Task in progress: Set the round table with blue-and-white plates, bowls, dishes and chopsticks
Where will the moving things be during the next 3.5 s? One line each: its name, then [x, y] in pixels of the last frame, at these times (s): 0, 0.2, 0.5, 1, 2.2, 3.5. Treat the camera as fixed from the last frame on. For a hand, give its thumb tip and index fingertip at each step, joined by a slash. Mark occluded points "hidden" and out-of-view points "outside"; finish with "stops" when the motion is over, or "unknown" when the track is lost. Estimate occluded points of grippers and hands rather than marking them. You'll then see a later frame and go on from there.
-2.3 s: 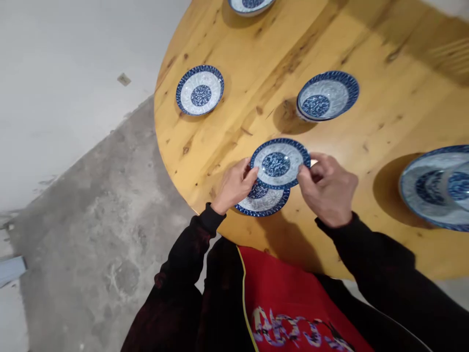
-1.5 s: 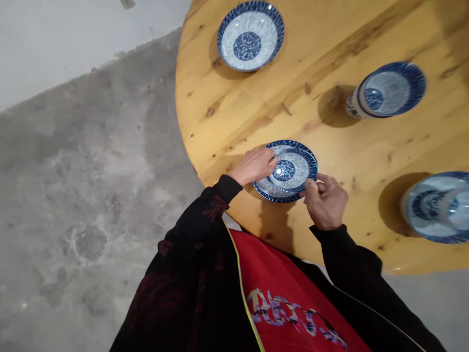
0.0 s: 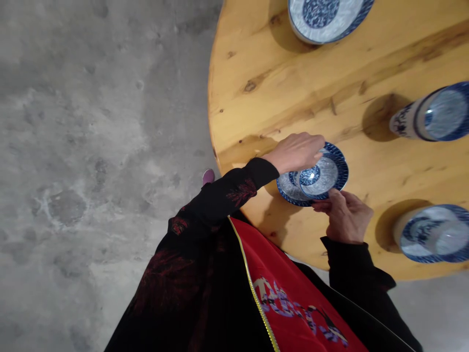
blue-and-white bowl: [320, 172] [309, 167] stops
right hand: [328, 192]/[327, 195] [336, 203]/[332, 205] [299, 226]/[294, 225] [285, 238]/[277, 230] [233, 218]/[228, 209] [296, 179]/[293, 181]

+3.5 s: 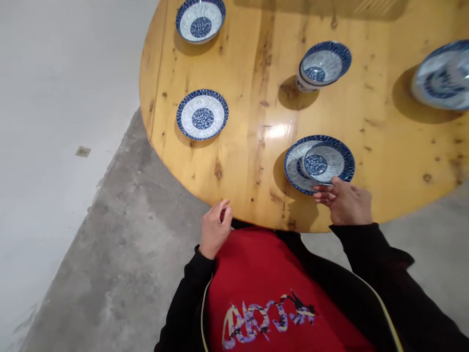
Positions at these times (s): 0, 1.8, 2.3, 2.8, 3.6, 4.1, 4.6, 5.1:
blue-and-white bowl: [325, 64] [325, 64] [314, 67] [325, 55] [208, 112] [206, 118] stops
left hand: [229, 209]/[232, 204] [262, 105]/[266, 101] [295, 73]/[293, 63] [307, 65]/[308, 44] [187, 105]/[191, 115] [188, 110]/[191, 120] [188, 109]/[193, 118] [189, 110]/[194, 118]
right hand: [328, 180]/[330, 186] [349, 91]/[349, 91] [330, 77]/[327, 79] [333, 70]/[336, 68] [214, 123]/[216, 117] [209, 128]/[213, 125] stops

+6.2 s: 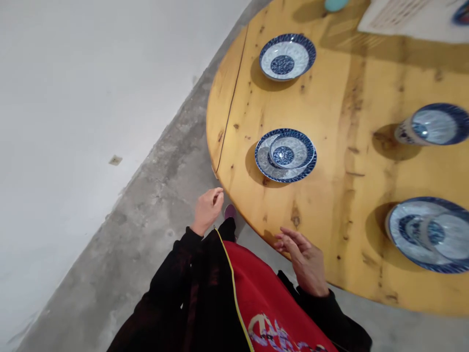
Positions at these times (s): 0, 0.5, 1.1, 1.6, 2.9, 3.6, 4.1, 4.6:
blue-and-white bowl: [434, 125] [434, 125] [434, 125] [434, 125] [434, 125] [434, 125] [434, 125] [404, 97]
left hand: [222, 195]/[226, 193] [232, 267]/[238, 262] [162, 208]/[170, 205] [164, 162]/[172, 163] [223, 23]/[228, 38] [307, 11]/[305, 31] [404, 79]/[403, 88] [403, 54]/[386, 54]
right hand: [282, 234]/[280, 232] [264, 278]/[260, 266] [188, 216]/[186, 213] [173, 176]/[173, 178] [215, 69]/[216, 82] [330, 73]/[333, 76] [415, 114]/[424, 112] [389, 89]/[392, 78]

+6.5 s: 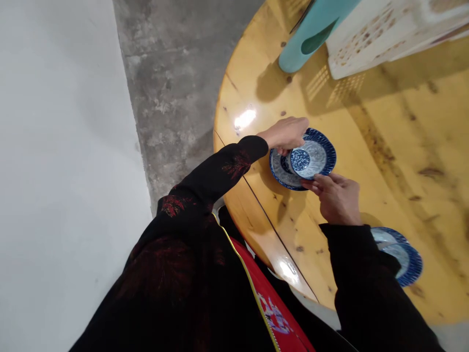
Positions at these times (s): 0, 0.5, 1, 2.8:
blue-and-white bowl: [311, 156] [310, 157] [309, 157] [374, 193]

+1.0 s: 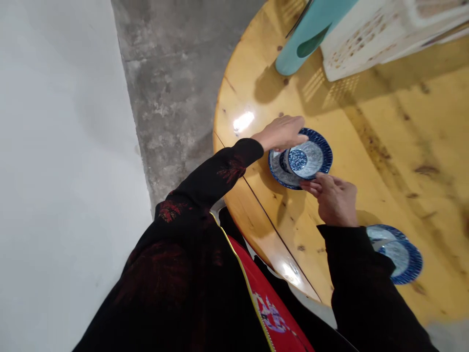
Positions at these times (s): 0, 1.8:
blue-and-white bowl: [307, 156] [372, 190]

